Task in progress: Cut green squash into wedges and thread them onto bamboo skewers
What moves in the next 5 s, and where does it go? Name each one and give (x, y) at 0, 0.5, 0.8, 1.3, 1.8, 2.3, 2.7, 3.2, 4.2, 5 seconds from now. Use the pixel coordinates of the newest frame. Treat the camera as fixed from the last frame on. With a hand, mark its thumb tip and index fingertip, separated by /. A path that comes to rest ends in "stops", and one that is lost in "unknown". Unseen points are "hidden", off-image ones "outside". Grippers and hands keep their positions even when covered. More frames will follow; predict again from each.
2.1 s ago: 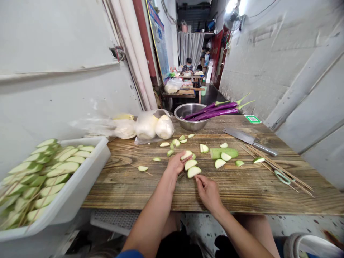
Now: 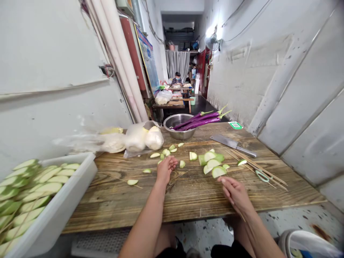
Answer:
bamboo skewer with squash wedges: (216, 168) (225, 174) (222, 174) (218, 173) (189, 161) (181, 153) (176, 156) (180, 156) (177, 161) (174, 164)
green squash wedge: (210, 156) (220, 161) (218, 162) (213, 161) (185, 151) (177, 144) (171, 147) (175, 145) hidden (170, 156)
small green squash wedge: (191, 156) (189, 156) (187, 156) (184, 156) hidden hidden hidden hidden hidden hidden
left hand: (171, 157)/(174, 157) (198, 163)/(200, 154) (198, 160)/(201, 157) (182, 156)/(183, 154) (174, 160)/(174, 159) (181, 154)/(184, 155) (177, 155)/(178, 155) (181, 155)/(183, 156) unknown
right hand: (222, 180)/(218, 180) (231, 187)/(227, 184) (230, 188)/(224, 185) (224, 186)/(219, 183) (193, 171)/(191, 174) (184, 162)/(182, 167) (181, 166)/(178, 171) (183, 165)/(180, 170) (181, 168)/(178, 174) (182, 170)/(178, 175)

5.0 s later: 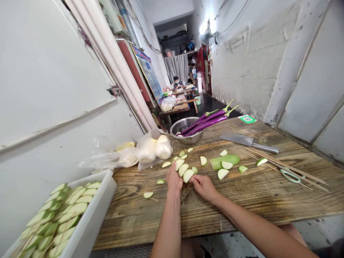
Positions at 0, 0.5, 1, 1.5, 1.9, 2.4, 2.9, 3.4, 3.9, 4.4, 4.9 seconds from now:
bamboo skewer with squash wedges: (185, 173) (202, 155) (194, 161) (182, 181) stops
green squash wedge: (180, 164) (198, 145) (188, 152) (173, 175) stops
small green squash wedge: hidden (183, 178) (176, 163) (167, 164) stops
left hand: (175, 161)/(178, 159) (183, 180)/(184, 171) (177, 162)/(176, 160) (163, 163)/(166, 161) (164, 163)/(165, 162) (164, 164)/(165, 162) (164, 164)/(165, 162) (165, 164)/(166, 162) (165, 163)/(167, 162) stops
right hand: (194, 178)/(191, 184) (205, 163)/(201, 166) (198, 169)/(196, 174) (189, 187)/(189, 194) stops

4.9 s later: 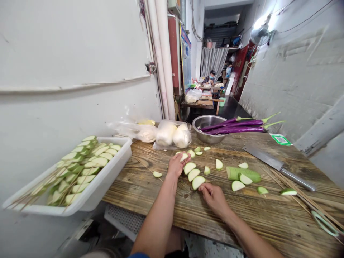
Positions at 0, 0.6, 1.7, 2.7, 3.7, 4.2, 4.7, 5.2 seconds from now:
green squash wedge: (190, 168) (191, 167) (192, 166) (192, 166) (194, 166) (194, 166) (193, 165) (193, 162)
small green squash wedge: (184, 157) (186, 157) (188, 157) (188, 157) (191, 158) (191, 158) (190, 159) (190, 156)
left hand: (184, 153)/(185, 153) (185, 153)/(187, 153) (188, 153)/(190, 154) (188, 153)/(189, 153) (190, 155)/(192, 155) (191, 155)/(193, 155) (190, 155)/(193, 156) (186, 151)/(192, 152)

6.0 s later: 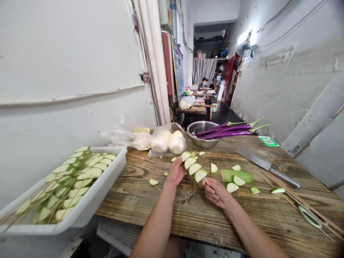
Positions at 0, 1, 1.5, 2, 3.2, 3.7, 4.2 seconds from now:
bamboo skewer with squash wedges: (197, 171) (176, 169) (74, 173) (73, 176) (94, 172) stops
green squash wedge: (190, 162) (171, 153) (89, 154) (88, 161) (91, 164) stops
small green squash wedge: (186, 156) (168, 145) (94, 146) (93, 155) (95, 156) stops
left hand: (182, 158)/(184, 156) (181, 161)/(180, 159) (96, 164)/(89, 162) (90, 171)/(78, 174) (174, 192)/(174, 180) (178, 194)/(179, 184) (177, 192)/(176, 185)
right hand: (205, 179)/(203, 183) (202, 184)/(194, 191) (198, 186)/(193, 194) (197, 188)/(193, 195) (198, 193)/(192, 195) (222, 192)/(219, 188) unknown

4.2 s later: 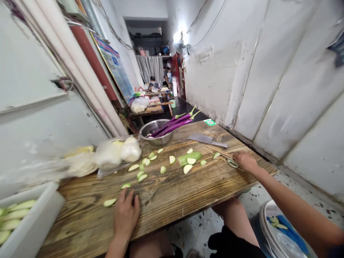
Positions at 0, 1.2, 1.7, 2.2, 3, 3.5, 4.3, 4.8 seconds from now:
thin bamboo skewer: hidden (222, 151) (191, 155) (161, 159) (161, 179) stops
green squash wedge: (191, 161) hidden (166, 162) (152, 157) (143, 164) (141, 164) (143, 164) (144, 162)
left hand: (137, 196)/(136, 191) (194, 164)/(194, 162) (168, 159)/(168, 159) (152, 160)/(149, 160) (141, 162)/(143, 158) (135, 162)/(140, 158) (135, 162)/(142, 158) (141, 159)/(143, 158)

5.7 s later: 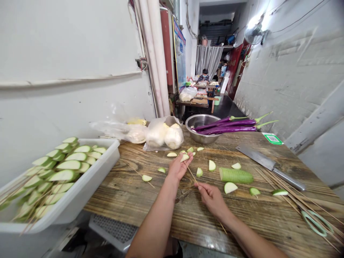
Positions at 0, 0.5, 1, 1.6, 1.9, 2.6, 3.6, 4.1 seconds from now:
green squash wedge: (184, 157) (187, 158) (189, 160) (191, 160) (191, 161) (193, 163) (196, 163) (196, 164)
left hand: (183, 153)/(185, 153) (186, 154)/(188, 154) (189, 156)/(191, 155) (191, 157)/(194, 156) (191, 158)/(194, 157) (193, 159)/(195, 159) (195, 161)/(197, 161) (196, 161)/(197, 162)

